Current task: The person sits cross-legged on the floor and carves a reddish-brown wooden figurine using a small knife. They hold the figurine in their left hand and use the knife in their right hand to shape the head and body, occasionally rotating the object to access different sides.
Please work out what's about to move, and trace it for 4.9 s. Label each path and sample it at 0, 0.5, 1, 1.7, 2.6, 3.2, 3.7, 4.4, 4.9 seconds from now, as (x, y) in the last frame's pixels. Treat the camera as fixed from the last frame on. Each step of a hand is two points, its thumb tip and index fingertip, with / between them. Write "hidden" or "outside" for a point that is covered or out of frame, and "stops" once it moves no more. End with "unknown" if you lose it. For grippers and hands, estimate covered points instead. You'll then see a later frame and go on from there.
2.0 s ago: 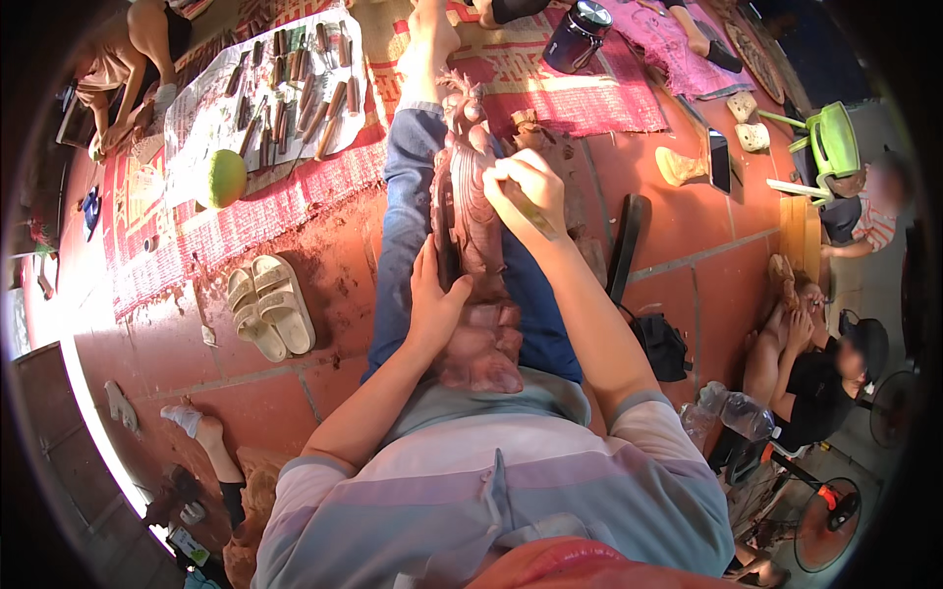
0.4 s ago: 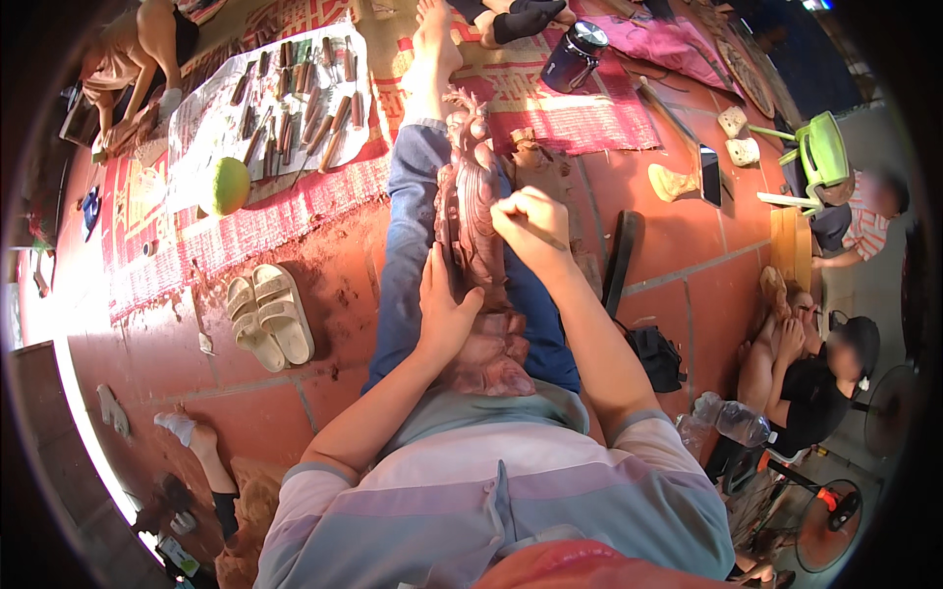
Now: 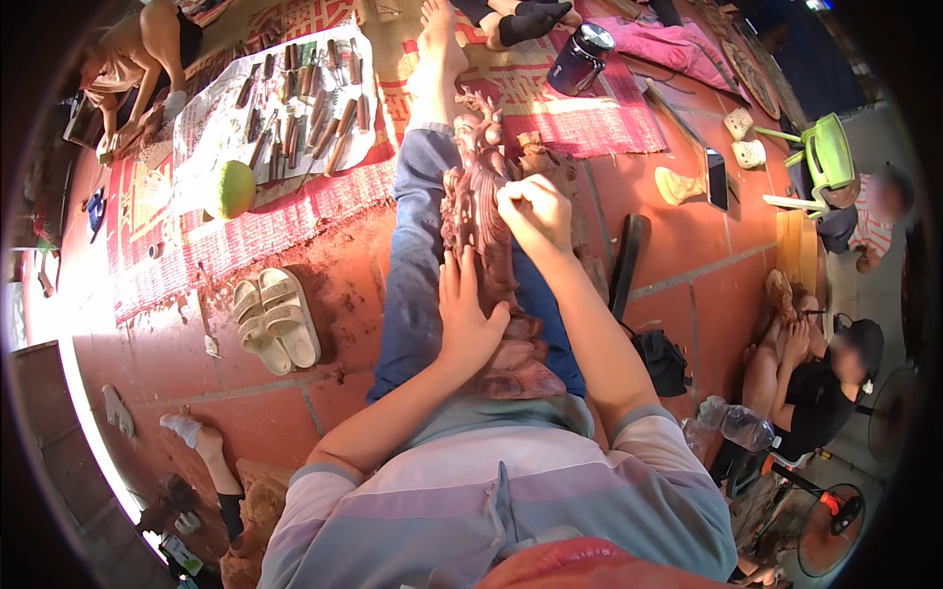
flat metal carving knife: (525, 209) (515, 227) (522, 213) (525, 246) (539, 210) (535, 223) (521, 253) (527, 232) (525, 218)
left hand: (497, 306)/(463, 249) (482, 310)/(468, 251) (483, 309)/(476, 253) (481, 310)/(477, 254) (481, 311)/(479, 256) (478, 312)/(481, 262) stops

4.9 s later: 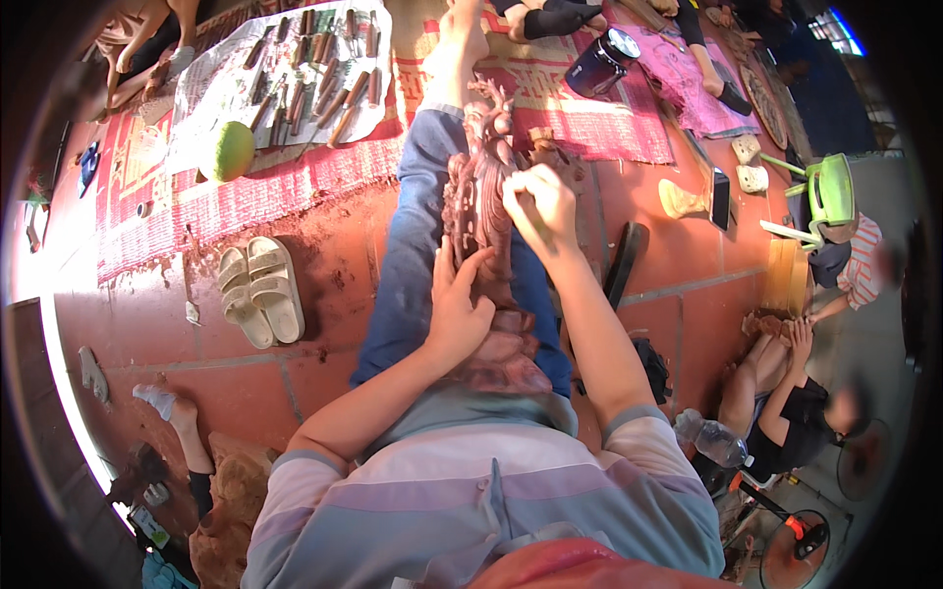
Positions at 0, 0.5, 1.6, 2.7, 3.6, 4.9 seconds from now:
reddish-brown wooden figurine: (488, 235) (486, 235) (481, 237) (480, 242) (475, 243) (469, 254)
flat metal carving knife: (532, 212) (543, 234) (526, 227) (535, 225) (511, 206) (502, 233)
right hand: (512, 189)/(515, 188) (513, 198)/(518, 197) (506, 197)/(509, 194) (511, 196)/(516, 197) (492, 191)/(503, 191) (497, 204)/(505, 206)

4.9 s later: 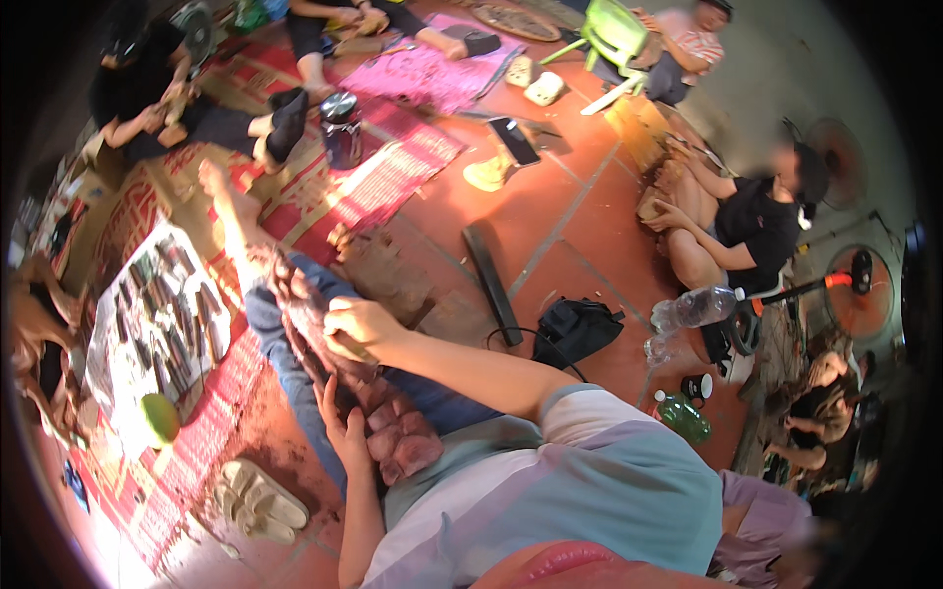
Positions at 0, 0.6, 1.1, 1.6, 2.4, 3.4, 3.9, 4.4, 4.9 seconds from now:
reddish-brown wooden figurine: (351, 373) (349, 355) (346, 354) (346, 354) (348, 356) (346, 359) (341, 358) (342, 356) (349, 360)
flat metal carving knife: (351, 345) (370, 324) (369, 325) (367, 345) (412, 293) (438, 317) (405, 296) (354, 290) (393, 325)
left hand: (357, 411)/(335, 376) (368, 409)/(346, 374) (368, 408)/(348, 375) (371, 407)/(351, 373) (365, 412)/(343, 373) (319, 379)/(300, 348) (376, 409)/(377, 391) (372, 408)/(328, 393) (378, 415)/(322, 394)
right hand: (330, 328)/(336, 325) (334, 312)/(337, 310) (335, 322)/(338, 321) (333, 326)/(335, 326) (373, 304)/(378, 300) (403, 321)/(400, 321) (367, 296)/(370, 293) (333, 302)/(342, 298) (357, 332)/(364, 330)

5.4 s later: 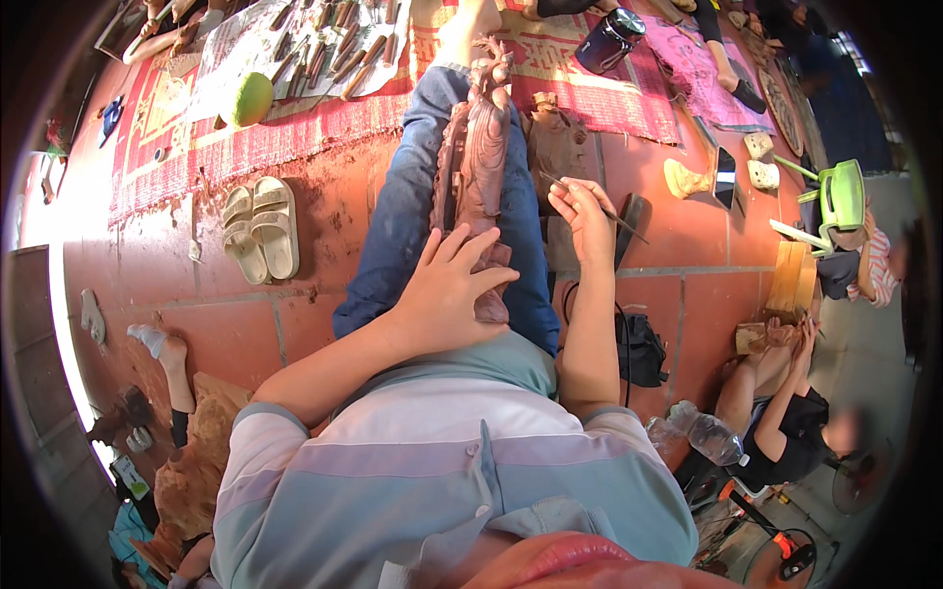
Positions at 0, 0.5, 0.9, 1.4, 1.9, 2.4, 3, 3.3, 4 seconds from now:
flat metal carving knife: (598, 208) (585, 196) (543, 108) (482, 132) (484, 98) (486, 129) (504, 143) (492, 112) (476, 100)
left hand: (493, 320)/(508, 277) (422, 334)/(425, 297) (433, 327)/(435, 293) (434, 327)/(437, 293) (437, 325)/(439, 291) (439, 325)/(439, 291) (445, 327)/(442, 292) (443, 324)/(443, 290) (446, 316)/(442, 283)
right hand: (576, 185)/(567, 181) (555, 181)/(553, 169) (500, 142)/(502, 140) (477, 183)/(477, 168) (474, 156)/(478, 142) (472, 175)/(486, 156) (483, 180)/(496, 168) (476, 166)/(495, 153) (469, 158)/(493, 143)

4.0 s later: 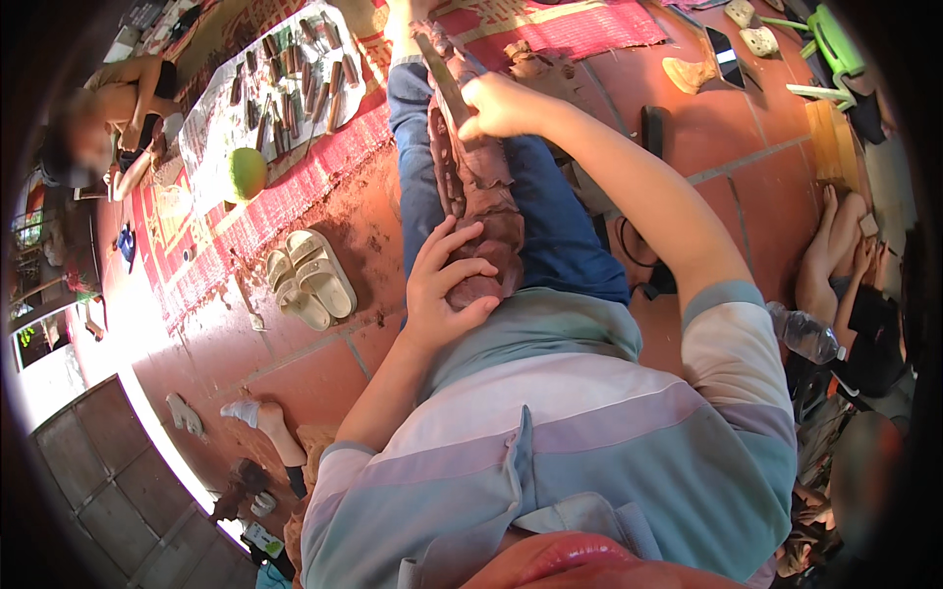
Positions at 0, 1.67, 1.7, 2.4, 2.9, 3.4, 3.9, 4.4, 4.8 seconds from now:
flat metal carving knife: (445, 82) (439, 88) (439, 85) (438, 107) (439, 87) (466, 66) (446, 104) (439, 92) (440, 75)
right hand: (465, 139)/(483, 115) (460, 139)/(467, 116) (459, 137)/(466, 115) (469, 162)/(479, 138) (464, 134)/(475, 114) (469, 120)/(479, 104) (470, 149)/(484, 127) (462, 144)/(475, 122) (457, 134)/(475, 113)

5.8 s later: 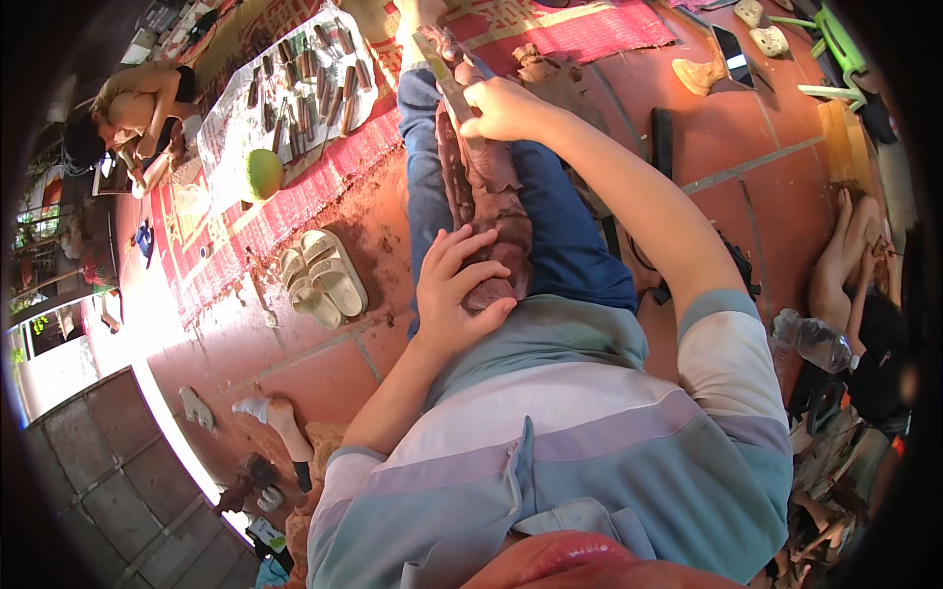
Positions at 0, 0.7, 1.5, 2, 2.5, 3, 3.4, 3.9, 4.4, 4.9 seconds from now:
reddish-brown wooden figurine: (488, 172) (485, 168) (483, 163) (483, 163) (486, 169) (479, 154) (483, 164) (477, 166) (457, 175) (413, 134)
flat metal carving knife: (445, 81) (479, 49) (482, 50) (527, 58) (497, 86) (610, 103) (628, 131) (533, 146) (528, 135) (664, 98)
left hand: (509, 300)/(497, 269) (511, 302)/(500, 269) (513, 303)/(499, 270) (507, 310)/(494, 275) (506, 312)/(493, 275) (489, 204)/(509, 196) (444, 157)/(442, 124) (457, 161)/(452, 176) (407, 165)/(438, 160) (363, 164)/(449, 115)
right hand: (463, 138)/(471, 123) (469, 101)/(468, 92) (474, 96)/(478, 89) (491, 108)/(491, 105) (488, 134)/(486, 127) (572, 105)/(574, 97) (611, 122)/(597, 124) (524, 137)/(520, 154) (518, 141)/(513, 173) (634, 105)/(592, 114)

